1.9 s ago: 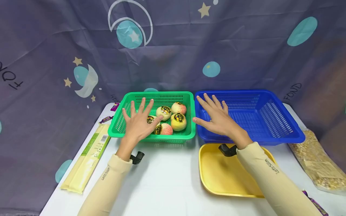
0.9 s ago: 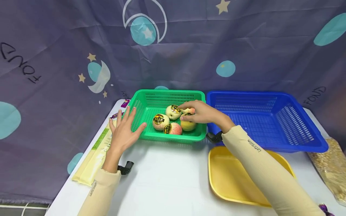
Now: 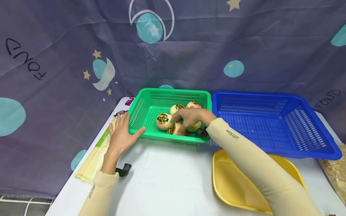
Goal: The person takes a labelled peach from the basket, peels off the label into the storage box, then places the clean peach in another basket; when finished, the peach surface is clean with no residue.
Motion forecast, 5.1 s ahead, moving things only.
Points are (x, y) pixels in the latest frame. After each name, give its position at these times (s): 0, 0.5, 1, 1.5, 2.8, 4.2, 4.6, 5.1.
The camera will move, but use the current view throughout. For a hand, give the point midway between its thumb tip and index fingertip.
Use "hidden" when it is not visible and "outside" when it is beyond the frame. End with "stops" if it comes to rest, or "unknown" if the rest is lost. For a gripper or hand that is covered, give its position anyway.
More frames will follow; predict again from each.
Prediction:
yellow-pink peach: (177, 130) (176, 130) (174, 127) (179, 123) (196, 157) (191, 167) stops
round black and gold label: (171, 129) (171, 129) (170, 127) (174, 120) (195, 154) (191, 166) (196, 168) (198, 165)
left hand: (140, 121) (141, 120) (141, 121) (141, 121) (178, 142) (195, 168) (198, 169) (197, 167)
right hand: (179, 128) (179, 130) (177, 128) (180, 122) (200, 157) (195, 164) (199, 165) (203, 163)

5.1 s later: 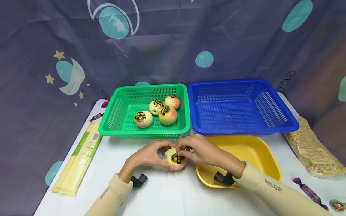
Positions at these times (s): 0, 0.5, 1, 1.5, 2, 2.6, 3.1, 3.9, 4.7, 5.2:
yellow-pink peach: (175, 159) (174, 159) (175, 158) (175, 158) (175, 158) (172, 157) (178, 146) (208, 104) (238, 94) (239, 99)
round black and gold label: (178, 158) (203, 154) (211, 168) (209, 170) stops
left hand: (180, 160) (179, 159) (179, 159) (178, 158) (179, 158) (176, 158) (181, 146) (213, 103) (243, 92) (245, 96)
right hand: (183, 155) (207, 150) (216, 170) (217, 169) (224, 160) (275, 114) (283, 113) stops

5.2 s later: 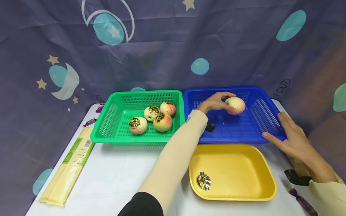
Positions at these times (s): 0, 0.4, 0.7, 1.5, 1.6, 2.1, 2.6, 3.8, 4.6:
left hand: (241, 103) (242, 106) (239, 107) (240, 104) (240, 102) (225, 82) (171, 80) (108, 124) (108, 126)
right hand: (278, 123) (278, 123) (277, 123) (279, 123) (279, 124) (279, 123) (277, 123) (280, 123) (254, 109)

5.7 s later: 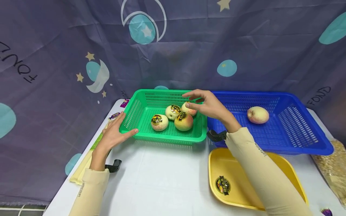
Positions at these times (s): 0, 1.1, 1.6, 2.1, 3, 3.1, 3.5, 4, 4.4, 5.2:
yellow-pink peach: (159, 122) (159, 122) (159, 123) (159, 123) (156, 118) (157, 117) (166, 114) (182, 126) (185, 144) (184, 167)
round black and gold label: (157, 120) (157, 120) (157, 120) (156, 120) (154, 115) (154, 113) (165, 111) (180, 121) (183, 139) (182, 163)
right hand: (189, 101) (162, 118) (160, 122) (160, 123) (157, 119) (158, 117) (167, 115) (183, 125) (185, 145) (186, 168)

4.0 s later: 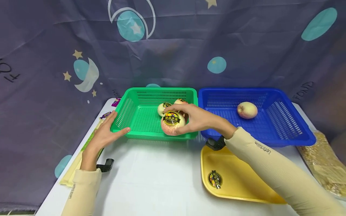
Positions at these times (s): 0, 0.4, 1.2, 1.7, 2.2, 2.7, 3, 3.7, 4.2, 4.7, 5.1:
yellow-pink peach: (173, 123) (176, 141) (176, 163) (179, 164) (180, 164) stops
round black and gold label: (171, 119) (174, 137) (174, 160) (176, 162) (179, 162) (180, 162) (181, 162) (184, 164) (187, 163) (202, 157) (216, 159)
right hand: (174, 123) (176, 142) (178, 165) (181, 164) (182, 164) (183, 165) (181, 161) (183, 163) (190, 159) (206, 154) (218, 155)

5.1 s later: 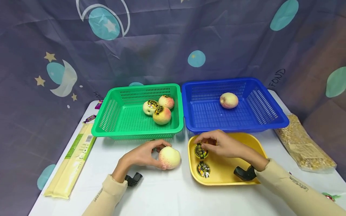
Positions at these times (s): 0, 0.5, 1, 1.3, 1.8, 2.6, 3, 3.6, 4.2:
yellow-pink peach: (170, 158) (170, 158) (169, 158) (170, 157) (170, 158) (169, 159) (183, 145) (220, 105) (236, 104)
round black and gold label: (201, 151) (209, 156) (210, 154) (208, 152) stops
left hand: (173, 159) (173, 159) (172, 159) (173, 159) (173, 159) (174, 158) (187, 144) (225, 104) (242, 102)
right hand: (203, 147) (212, 151) (213, 151) (214, 152) (217, 152) (257, 113) (273, 109) stops

